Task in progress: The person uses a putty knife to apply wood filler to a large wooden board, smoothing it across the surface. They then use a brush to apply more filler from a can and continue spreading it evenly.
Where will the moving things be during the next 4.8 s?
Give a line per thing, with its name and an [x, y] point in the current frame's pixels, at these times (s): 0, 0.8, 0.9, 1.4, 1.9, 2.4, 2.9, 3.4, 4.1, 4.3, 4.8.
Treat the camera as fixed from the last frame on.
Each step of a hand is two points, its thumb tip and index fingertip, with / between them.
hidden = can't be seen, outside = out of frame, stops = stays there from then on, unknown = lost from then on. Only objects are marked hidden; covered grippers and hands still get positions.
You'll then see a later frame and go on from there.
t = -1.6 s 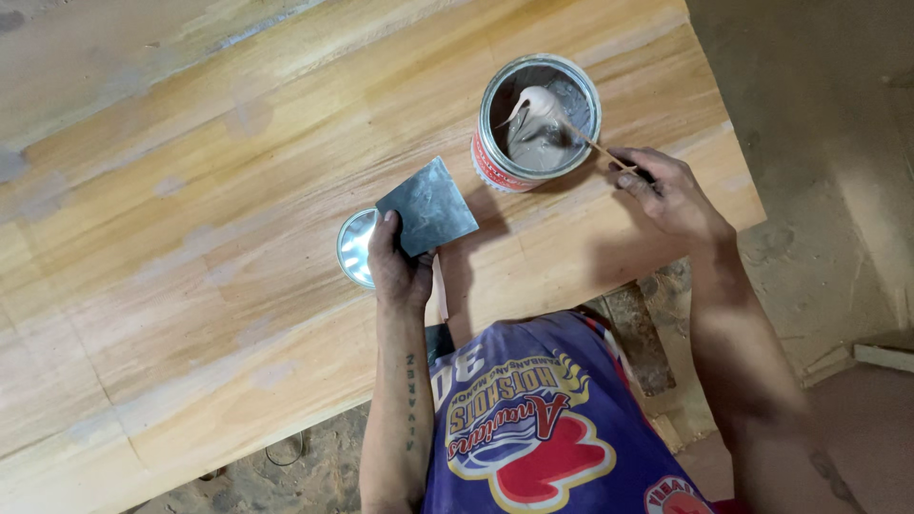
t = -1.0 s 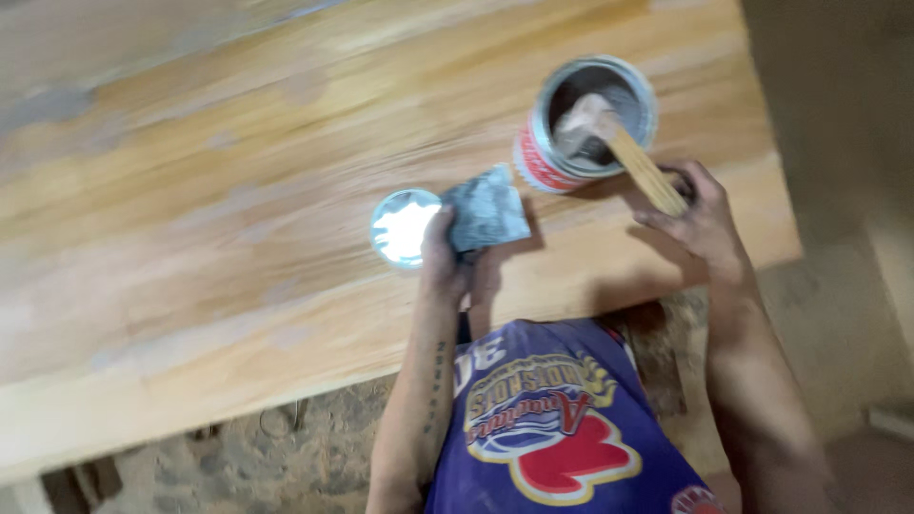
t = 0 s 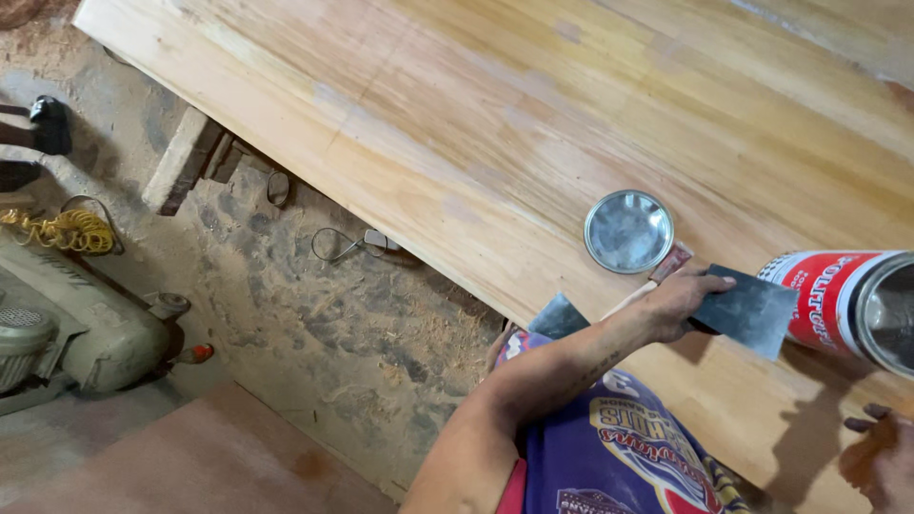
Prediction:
metal putty scraper blade: [745, 310] [747, 318] [742, 319] [735, 324] [721, 321] [784, 304] [886, 314] outside [875, 349] [865, 353] [852, 365]
flat wooden stirring stick: [874, 454] [896, 425] [900, 418] [911, 396] [907, 407] outside outside outside outside outside outside
left hand: [744, 276]/[755, 281] [742, 283]/[754, 288] [741, 283]/[752, 289] [726, 296]/[733, 296] [713, 293]/[723, 291] [774, 273]/[790, 277] [878, 275]/[902, 287] outside [875, 310]/outside [864, 307]/[904, 329] [855, 324]/[895, 349]
right hand: [859, 400]/[855, 392] [874, 421]/[870, 413] [880, 426]/[879, 417] [879, 426]/[876, 417] [887, 434]/[889, 413] outside outside outside outside outside outside

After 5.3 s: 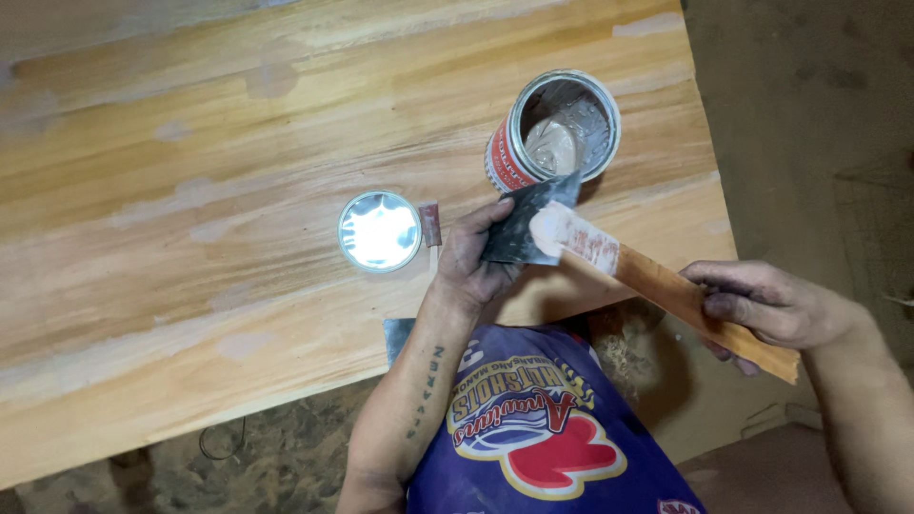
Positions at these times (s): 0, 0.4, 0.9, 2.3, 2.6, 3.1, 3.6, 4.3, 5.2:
metal putty scraper blade: [531, 223] [528, 235] [477, 212] [421, 205] [424, 208] [451, 177] [484, 159] stops
flat wooden stirring stick: [664, 288] [647, 295] [655, 264] [544, 167] [557, 160] [608, 156] [625, 157] [616, 161] [635, 147]
left hand: [508, 202]/[539, 194] [508, 210]/[537, 207] [459, 197]/[482, 191] [397, 195]/[418, 183] [398, 199]/[412, 188] [421, 165]/[437, 156] [455, 146]/[474, 143] [446, 148]/[464, 145] [449, 145]/[465, 143]
right hand: [716, 306]/[676, 309] [680, 304]/[643, 284] [684, 272]/[644, 255] [574, 163]/[575, 165] [595, 170]/[581, 161] [643, 170]/[638, 150] [660, 175]/[663, 163] [650, 188]/[645, 163] [664, 177]/[661, 149]

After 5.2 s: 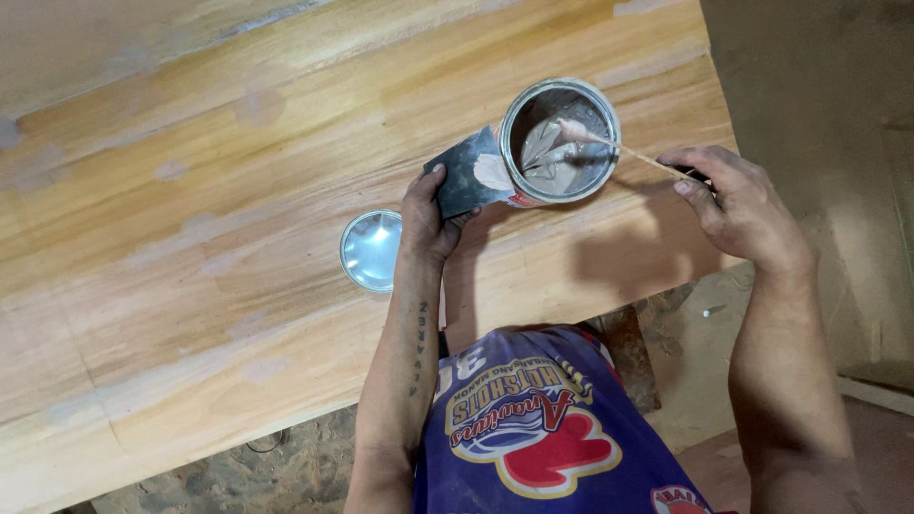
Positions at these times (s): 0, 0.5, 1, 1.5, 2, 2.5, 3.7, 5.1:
metal putty scraper blade: [470, 174] [496, 166] [494, 166] [490, 164] [510, 156] [574, 164] [530, 187] [527, 208]
flat wooden stirring stick: [636, 154] [636, 153] [636, 150] [640, 145] [678, 139] [666, 184] [669, 227] [677, 270]
left hand: [438, 165]/[456, 159] [467, 153]/[480, 147] [467, 156]/[478, 149] [460, 154]/[471, 146] [480, 144]/[497, 135] [516, 142]/[549, 120] [490, 168]/[520, 159] [494, 187]/[520, 182]
right hand: [669, 186]/[664, 155] [670, 181]/[666, 152] [674, 185]/[669, 155] [678, 179]/[673, 149] [711, 188]/[718, 155] [681, 224]/[689, 192] [760, 279]/[726, 249] [727, 292]/[689, 255]

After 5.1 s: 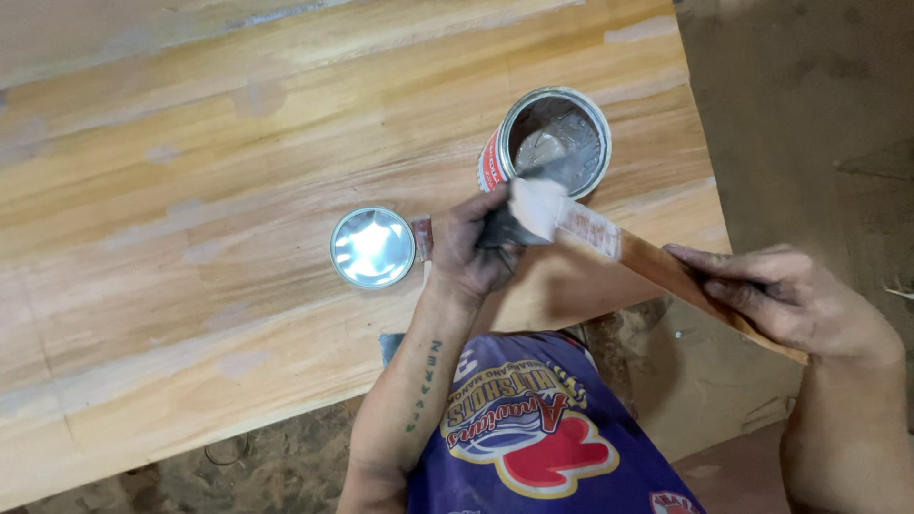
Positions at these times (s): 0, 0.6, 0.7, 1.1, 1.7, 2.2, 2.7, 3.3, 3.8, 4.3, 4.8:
metal putty scraper blade: [526, 207] [314, 290] [302, 317] [314, 381] [308, 334] [443, 201] [515, 179] [504, 150] [510, 158] [511, 163] [533, 154]
flat wooden stirring stick: [667, 274] [559, 154] [606, 186] stops
round metal can lid: [373, 247] [373, 247] [373, 247] [380, 241] [402, 193] [548, 137] [551, 144] stops
left hand: [495, 184]/[520, 181] [281, 294]/[293, 267] [272, 322]/[282, 294] [286, 396]/[291, 370] [272, 341]/[282, 313] [412, 217]/[417, 195] [533, 204]/[518, 180] [510, 177]/[505, 171] [526, 186]/[508, 195] [527, 197]/[501, 192] [528, 218]/[501, 186]
right hand: [715, 296]/[680, 259] [554, 155]/[553, 131] [469, 211]/[459, 175] [381, 301]/[343, 224] [399, 257]/[378, 157] [522, 202]/[544, 83] [569, 207]/[594, 189] [652, 165]/[675, 145] [650, 167]/[669, 149] [636, 148]/[640, 138] [625, 147]/[626, 130]

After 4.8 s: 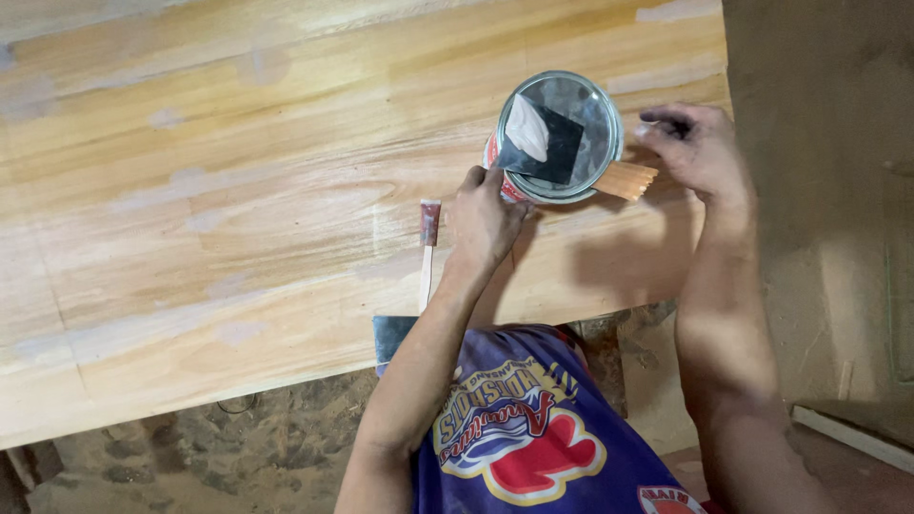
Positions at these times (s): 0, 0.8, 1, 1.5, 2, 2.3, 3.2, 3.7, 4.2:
left hand: [529, 206]/[504, 172] [448, 258]/[434, 257] [420, 297]/[403, 289] outside outside outside outside outside outside
right hand: [639, 137]/[642, 119] [472, 111]/[476, 87] [392, 188]/[382, 168] outside outside outside outside outside outside

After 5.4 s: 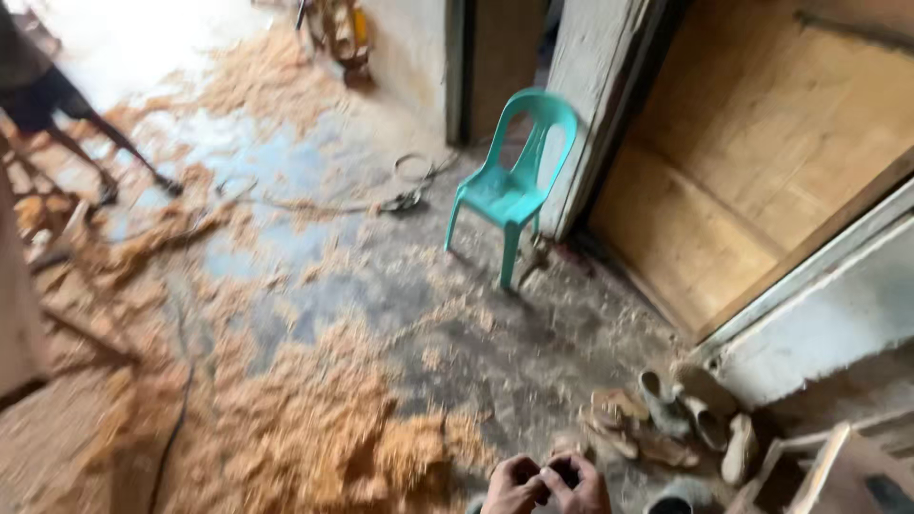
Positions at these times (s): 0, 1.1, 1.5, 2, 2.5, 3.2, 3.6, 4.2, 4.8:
left hand: [549, 475]/[545, 479] [382, 141]/[384, 142] [357, 92]/[360, 95] [298, 41]/[297, 44] [287, 8]/[289, 11] outside outside outside outside
right hand: [549, 464]/[552, 463] [378, 132]/[379, 139] [369, 114]/[369, 118] [306, 38]/[310, 42] [286, 8]/[288, 13] outside outside [333, 1]/[335, 0] [288, 8]/[295, 15]

